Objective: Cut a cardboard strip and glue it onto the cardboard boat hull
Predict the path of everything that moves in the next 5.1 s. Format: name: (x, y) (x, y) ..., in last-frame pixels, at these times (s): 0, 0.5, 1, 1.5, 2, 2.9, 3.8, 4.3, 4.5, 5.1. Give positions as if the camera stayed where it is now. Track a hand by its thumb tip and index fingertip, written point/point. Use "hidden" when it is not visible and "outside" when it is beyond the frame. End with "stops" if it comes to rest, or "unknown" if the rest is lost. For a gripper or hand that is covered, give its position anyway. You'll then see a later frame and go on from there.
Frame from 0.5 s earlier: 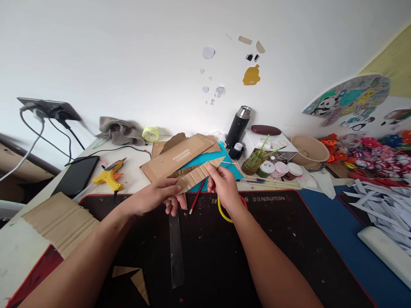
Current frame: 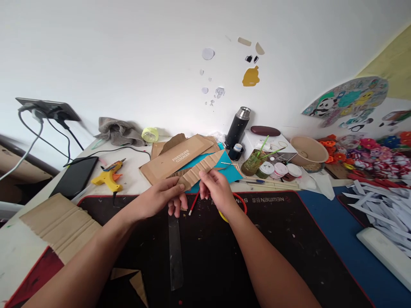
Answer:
tapered corrugated cardboard strip: (196, 173) (203, 173) (207, 175) (207, 172) (204, 172) (213, 160) (214, 160) (209, 163) (206, 166) (203, 167)
left hand: (190, 183)/(184, 199) (192, 183)/(181, 194) (190, 186)/(180, 195) (189, 184)/(179, 195) (190, 179)/(181, 190) (175, 170)/(173, 170) (189, 203)/(183, 197) (158, 270)/(143, 270) unknown
right hand: (200, 169)/(202, 182) (185, 181)/(194, 199) (183, 184)/(193, 200) (184, 181)/(194, 201) (185, 180)/(197, 200) (217, 158)/(220, 176) (215, 160)/(219, 176) (209, 162)/(215, 177) (205, 165)/(212, 180) (207, 163)/(212, 178)

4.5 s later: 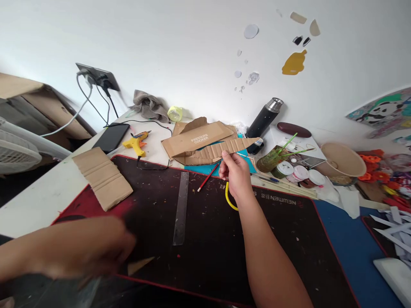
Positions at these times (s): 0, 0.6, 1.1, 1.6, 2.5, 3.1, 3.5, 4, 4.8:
tapered corrugated cardboard strip: (222, 150) (219, 151) (221, 151) (205, 156) (208, 159) (208, 163) (211, 170) (217, 167) (216, 165)
cardboard boat hull: (188, 159) (188, 159) (194, 163) (199, 144) (203, 153) (204, 156) (206, 163) (213, 162) (217, 156)
right hand: (222, 148)/(225, 165) (224, 147)/(225, 164) (223, 147)/(223, 165) (206, 158)/(211, 170) (205, 160)/(209, 171) (222, 148)/(221, 156) (215, 152)/(215, 156) (222, 151)/(224, 158) (207, 156)/(208, 163)

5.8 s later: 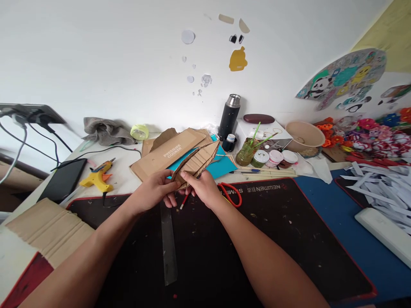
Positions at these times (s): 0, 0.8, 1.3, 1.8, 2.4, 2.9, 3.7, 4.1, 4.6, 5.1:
tapered corrugated cardboard strip: (202, 169) (202, 168) (199, 174) (199, 175) (197, 175) (199, 175) (200, 175) (200, 176) (199, 181) (187, 200)
cardboard boat hull: (195, 163) (195, 162) (192, 168) (194, 169) (192, 168) (193, 168) (194, 168) (194, 170) (192, 175) (177, 200)
left hand: (189, 183)/(182, 183) (189, 176)/(183, 181) (188, 178)/(182, 182) (191, 179)/(184, 183) (189, 178)/(184, 180) (189, 181)/(184, 179) (187, 180)/(183, 177) (188, 182)/(184, 181) (192, 185)/(187, 185) (184, 173)/(181, 177)
right hand: (179, 172)/(180, 179) (178, 171)/(183, 179) (211, 147)/(210, 159) (208, 150)/(211, 161) (215, 146)/(213, 156) (215, 147)/(213, 155) (219, 142)/(217, 155) (218, 144)/(216, 158) (201, 154)/(202, 161) (182, 171)/(179, 170)

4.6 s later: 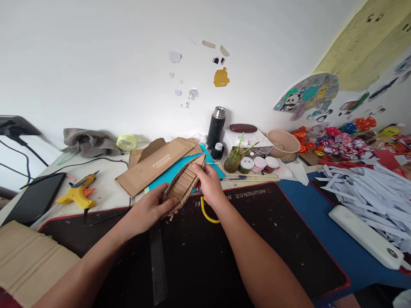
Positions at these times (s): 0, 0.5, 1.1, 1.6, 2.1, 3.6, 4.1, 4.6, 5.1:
tapered corrugated cardboard strip: (189, 190) (177, 211) (172, 215) (171, 217) (169, 220) (174, 225) (175, 222) (173, 220) (175, 218)
cardboard boat hull: (182, 185) (166, 212) (162, 214) (162, 217) (159, 221) (163, 231) (164, 224) (162, 223) (164, 220)
left hand: (182, 195)/(177, 195) (173, 183)/(170, 187) (169, 184)/(165, 186) (170, 185)/(167, 184) (169, 186)/(166, 186) (167, 192)/(173, 187) (167, 188)/(173, 187) stops
right hand: (190, 164)/(191, 170) (171, 181)/(168, 181) (168, 185)/(164, 186) (171, 186)/(170, 193) (169, 187)/(166, 192) (174, 181)/(170, 183) (175, 176)/(171, 184) (172, 179)/(170, 183) (171, 178)/(171, 184)

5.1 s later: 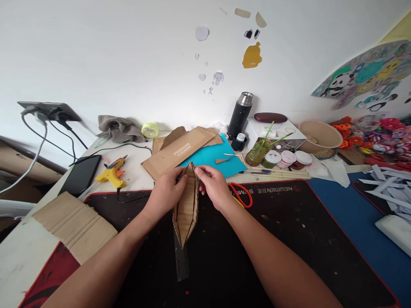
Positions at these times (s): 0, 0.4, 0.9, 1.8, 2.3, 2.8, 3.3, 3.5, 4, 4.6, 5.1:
tapered corrugated cardboard strip: (195, 205) (191, 192) (197, 191) (183, 169) (172, 154) (170, 153) (174, 150) (172, 149) (164, 147) (168, 149) (176, 143)
cardboard boat hull: (185, 206) (182, 192) (187, 191) (175, 174) (165, 161) (163, 160) (167, 158) (164, 157) (156, 156) (160, 157) (168, 153)
left hand: (187, 174)/(190, 177) (178, 163)/(181, 163) (191, 172)/(189, 168) (178, 160)/(174, 155) (175, 159)/(169, 154) (173, 158)/(168, 152) (183, 162)/(181, 163) (180, 161)/(178, 162) (173, 158)/(171, 156) (175, 161)/(169, 157) (189, 174)/(185, 168)
right hand: (193, 166)/(192, 172) (185, 173)/(185, 176) (186, 179)/(187, 183) (181, 188)/(182, 189) (176, 191)/(178, 194) (177, 191)/(183, 198) (176, 188)/(185, 195) (175, 187)/(183, 195) (176, 187)/(179, 194) (180, 188)/(184, 193) (185, 182)/(188, 187)

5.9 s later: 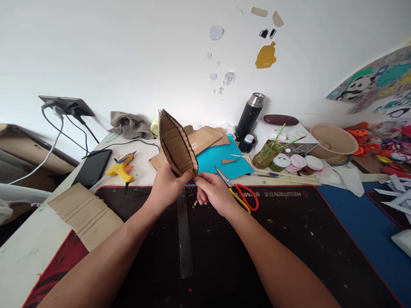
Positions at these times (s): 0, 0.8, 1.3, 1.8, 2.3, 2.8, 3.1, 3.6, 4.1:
tapered corrugated cardboard strip: (185, 138) (189, 141) (188, 139) (172, 134) (173, 134) (176, 136) stops
cardboard boat hull: (177, 147) (180, 151) (179, 149) (165, 145) (166, 145) (169, 147) stops

